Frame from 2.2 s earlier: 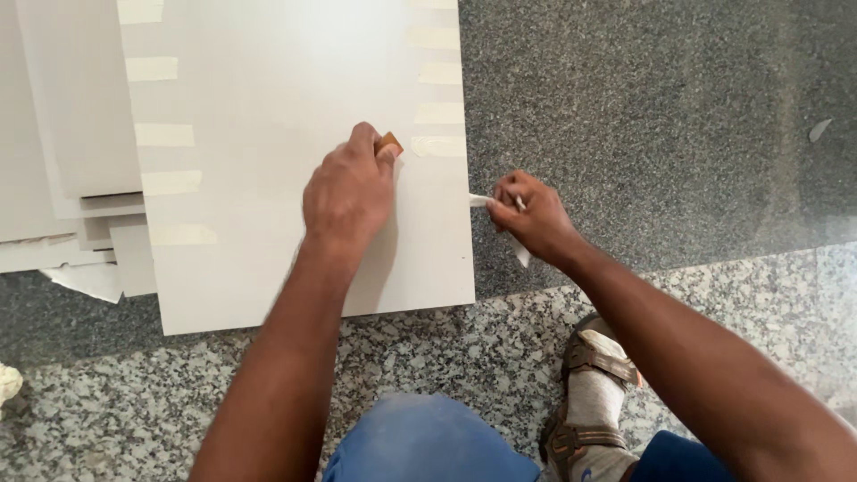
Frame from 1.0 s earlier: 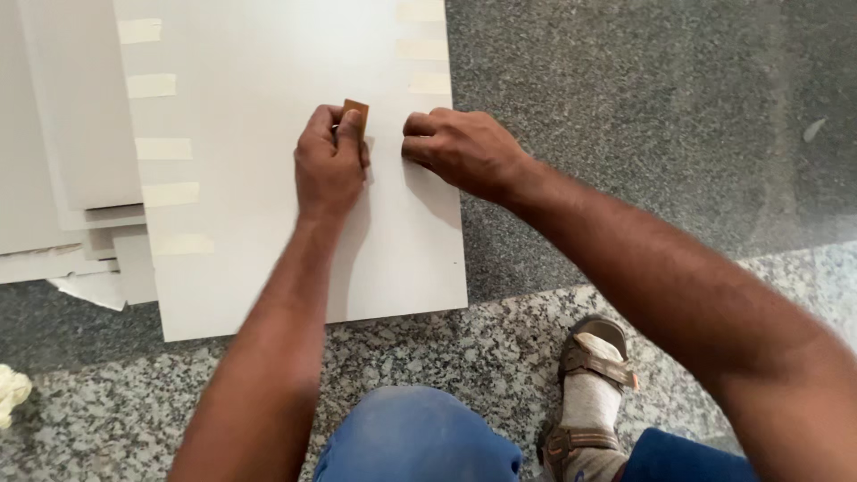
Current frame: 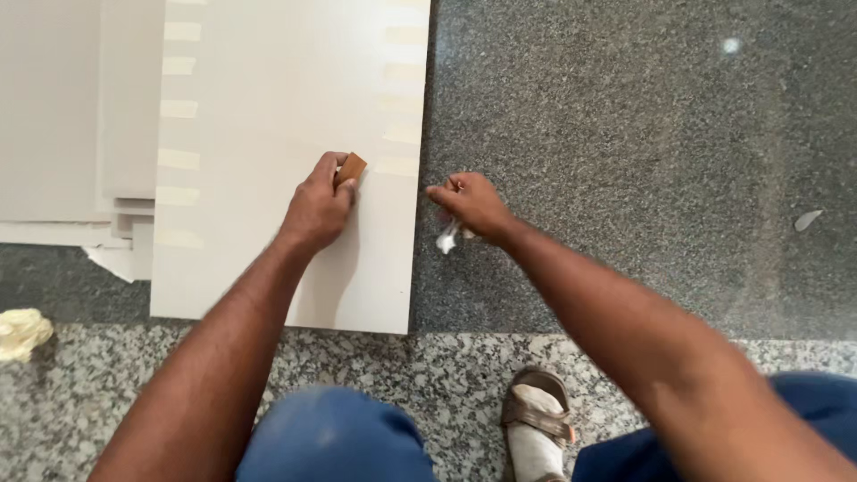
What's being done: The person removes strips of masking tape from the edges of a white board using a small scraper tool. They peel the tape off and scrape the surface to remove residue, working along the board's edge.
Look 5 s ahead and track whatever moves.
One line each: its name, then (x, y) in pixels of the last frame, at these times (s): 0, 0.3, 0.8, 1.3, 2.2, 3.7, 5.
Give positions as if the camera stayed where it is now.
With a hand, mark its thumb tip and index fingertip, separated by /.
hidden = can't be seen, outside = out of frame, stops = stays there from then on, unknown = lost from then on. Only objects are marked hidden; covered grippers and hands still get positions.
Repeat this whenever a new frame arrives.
small brown scraper: (351, 167) (353, 172) (337, 161) (331, 164) (325, 166) (321, 163) (350, 130)
crumpled wad of masking tape: (449, 237) (443, 220) (424, 218) (420, 222) (414, 237) (414, 236) (444, 218)
left hand: (353, 180)/(347, 160) (351, 184)/(351, 164) (343, 175)/(333, 151) (337, 176)/(326, 154) (334, 174)/(323, 153) (331, 171)/(318, 148) (354, 145)/(344, 114)
right hand: (436, 193)/(445, 206) (431, 199)/(415, 177) (404, 184)/(391, 181) (395, 190)/(385, 173) (385, 193)/(374, 195) (378, 193)/(369, 201) (428, 173)/(423, 185)

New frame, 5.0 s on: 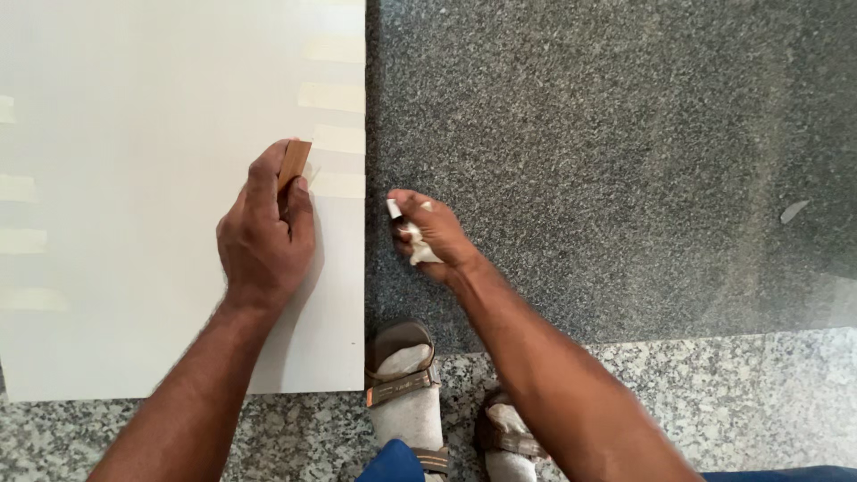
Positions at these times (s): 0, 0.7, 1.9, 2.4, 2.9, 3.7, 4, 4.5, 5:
small brown scraper: (293, 163) (308, 164) (247, 137) (245, 137) (237, 137) (292, 150) (299, 155) (276, 163) (303, 152)
crumpled wad of masking tape: (419, 246) (450, 196) hidden (347, 187) (426, 171) (416, 170) (389, 146) (423, 136) (374, 124)
left hand: (301, 181)/(283, 142) (294, 171)/(289, 166) (251, 137)/(261, 152) (249, 138)/(258, 152) (239, 141)/(244, 149) (288, 158)/(273, 141) (298, 160)/(277, 154) (278, 155)/(269, 158) (295, 152)/(285, 154)
right hand: (400, 192)/(393, 203) (405, 125)/(396, 117) (348, 171)/(342, 159) (346, 210)/(315, 166) (394, 190)/(398, 185) (387, 174)/(399, 183) (373, 156)/(377, 145) (412, 95)/(396, 91) (337, 134)/(333, 121)

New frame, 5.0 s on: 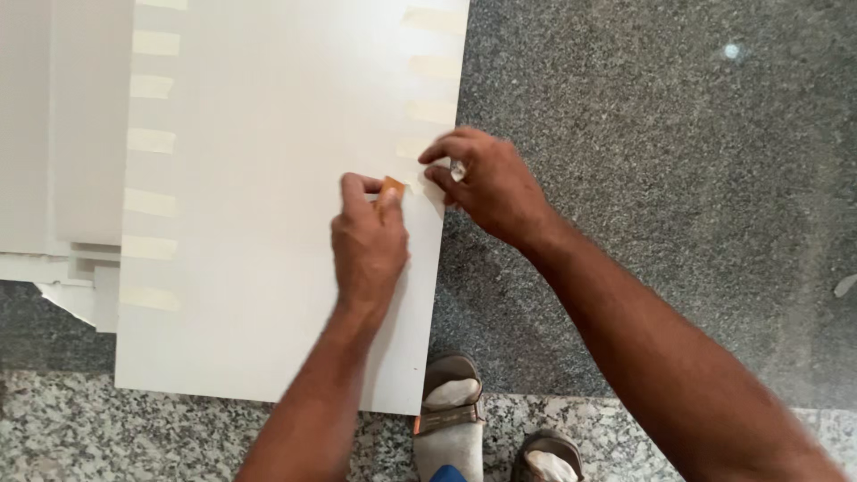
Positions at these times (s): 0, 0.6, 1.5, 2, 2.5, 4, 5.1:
small brown scraper: (392, 190) (369, 175) (390, 174) (387, 170) (382, 166) (373, 145) (388, 150)
crumpled wad of masking tape: (457, 170) (469, 190) (484, 215) (457, 204) (466, 179) (478, 166) (469, 184)
left hand: (386, 190)/(376, 191) (369, 174)/(364, 173) (385, 178)/(382, 170) (386, 171)/(376, 167) (382, 165)/(374, 167) (371, 148)/(368, 141) (386, 150)/(380, 146)
right hand: (425, 177)/(421, 165) (412, 190)/(419, 180) (491, 167)/(485, 162) (441, 189)/(438, 181) (468, 156)/(477, 132) (445, 152)/(449, 153) (452, 187)/(458, 194)

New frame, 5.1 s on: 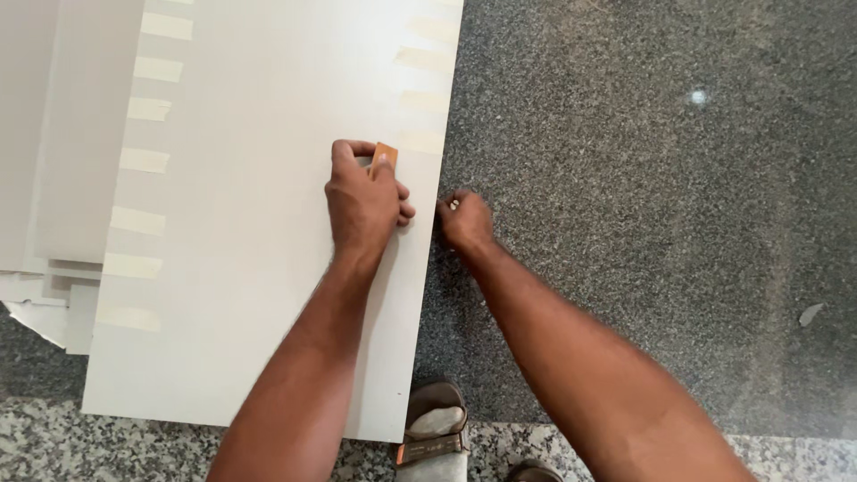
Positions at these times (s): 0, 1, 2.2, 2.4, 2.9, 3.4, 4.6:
small brown scraper: (384, 158) (403, 141) (373, 134) (375, 133) (378, 139) (390, 145) (361, 175)
crumpled wad of masking tape: (454, 204) (480, 158) (481, 161) (462, 158) (495, 180) (452, 175) hidden
left hand: (383, 157)/(376, 154) (396, 139)/(393, 142) (367, 135)/(363, 134) (369, 136)/(365, 134) (373, 141)/(368, 137) (388, 146)/(379, 136) (360, 174)/(349, 169)
right hand: (439, 205)/(444, 213) (442, 163)/(450, 154) (458, 138)/(458, 144) (419, 146)/(452, 137) (478, 155)/(481, 163) (434, 177)/(433, 172) (396, 163)/(398, 143)

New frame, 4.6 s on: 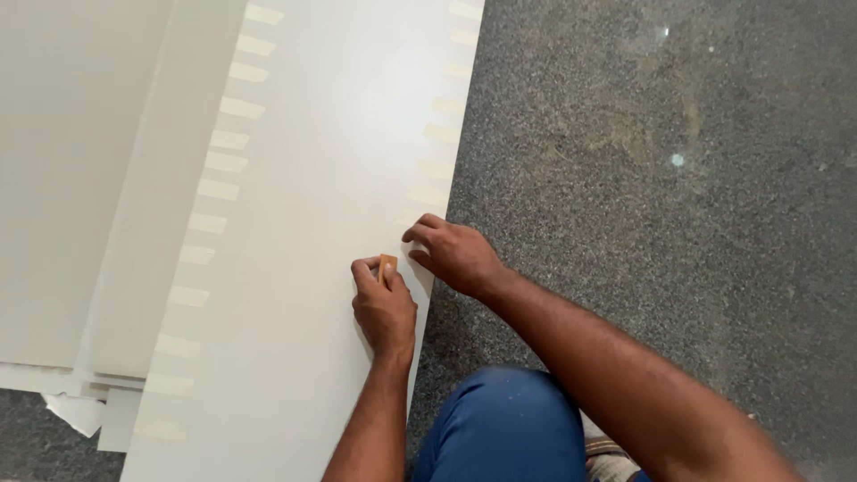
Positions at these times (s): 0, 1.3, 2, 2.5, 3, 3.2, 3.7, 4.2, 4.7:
small brown scraper: (387, 265) (387, 256) (385, 250) (393, 252) (395, 247) (397, 238) (382, 247) (389, 245) (395, 242)
crumpled wad of masking tape: hidden hidden hidden (463, 260) (448, 281) (443, 289) (468, 226) (435, 235) (439, 233)
left hand: (387, 264)/(377, 261) (387, 259)/(383, 252) (384, 255)/(379, 246) (392, 252)/(390, 244) (394, 245)/(391, 243) (397, 240)/(396, 235) (383, 249)/(381, 246) (385, 248)/(386, 246) (392, 240)/(389, 237)
right hand: (413, 256)/(412, 241) (418, 257)/(415, 247) (419, 248)/(420, 240) (488, 268)/(481, 260) (444, 288)/(448, 288) (443, 298)/(456, 293) (458, 221)/(465, 184) (419, 243)/(425, 227) (409, 248)/(419, 239)

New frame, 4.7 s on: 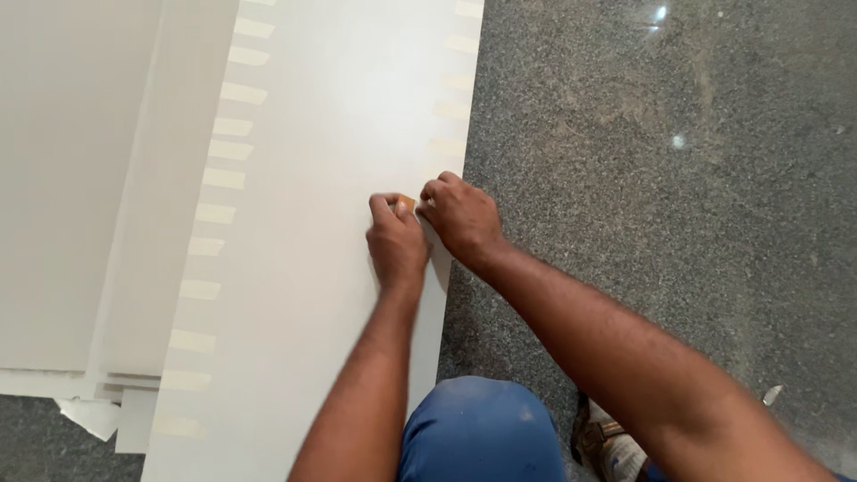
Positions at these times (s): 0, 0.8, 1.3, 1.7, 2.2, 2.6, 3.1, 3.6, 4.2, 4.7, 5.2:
small brown scraper: (406, 204) (385, 201) (387, 199) (394, 205) (399, 198) (395, 199) (394, 195) (404, 183) (402, 184) (400, 178) (401, 176)
crumpled wad of masking tape: (450, 193) (457, 189) (498, 206) (475, 235) (475, 233) (477, 216) (479, 193) (483, 159) (469, 187) (468, 167) (465, 166)
left hand: (402, 200)/(399, 199) (383, 201)/(379, 194) (386, 199)/(383, 196) (398, 205)/(390, 197) (400, 198)/(393, 189) (398, 198)/(390, 190) (394, 194)/(390, 190) (399, 188)/(389, 184) (396, 184)/(392, 185) (393, 180)/(390, 180) (397, 174)/(398, 170)
right hand: (420, 210)/(430, 202) (433, 191)/(446, 189) (477, 195)/(480, 199) (479, 210)/(485, 209) (477, 210)/(480, 207) (436, 210)/(431, 216) (486, 177)/(483, 170) (461, 149)/(477, 138) (442, 151)/(459, 156) (433, 175)/(448, 145) (456, 176)/(447, 161)

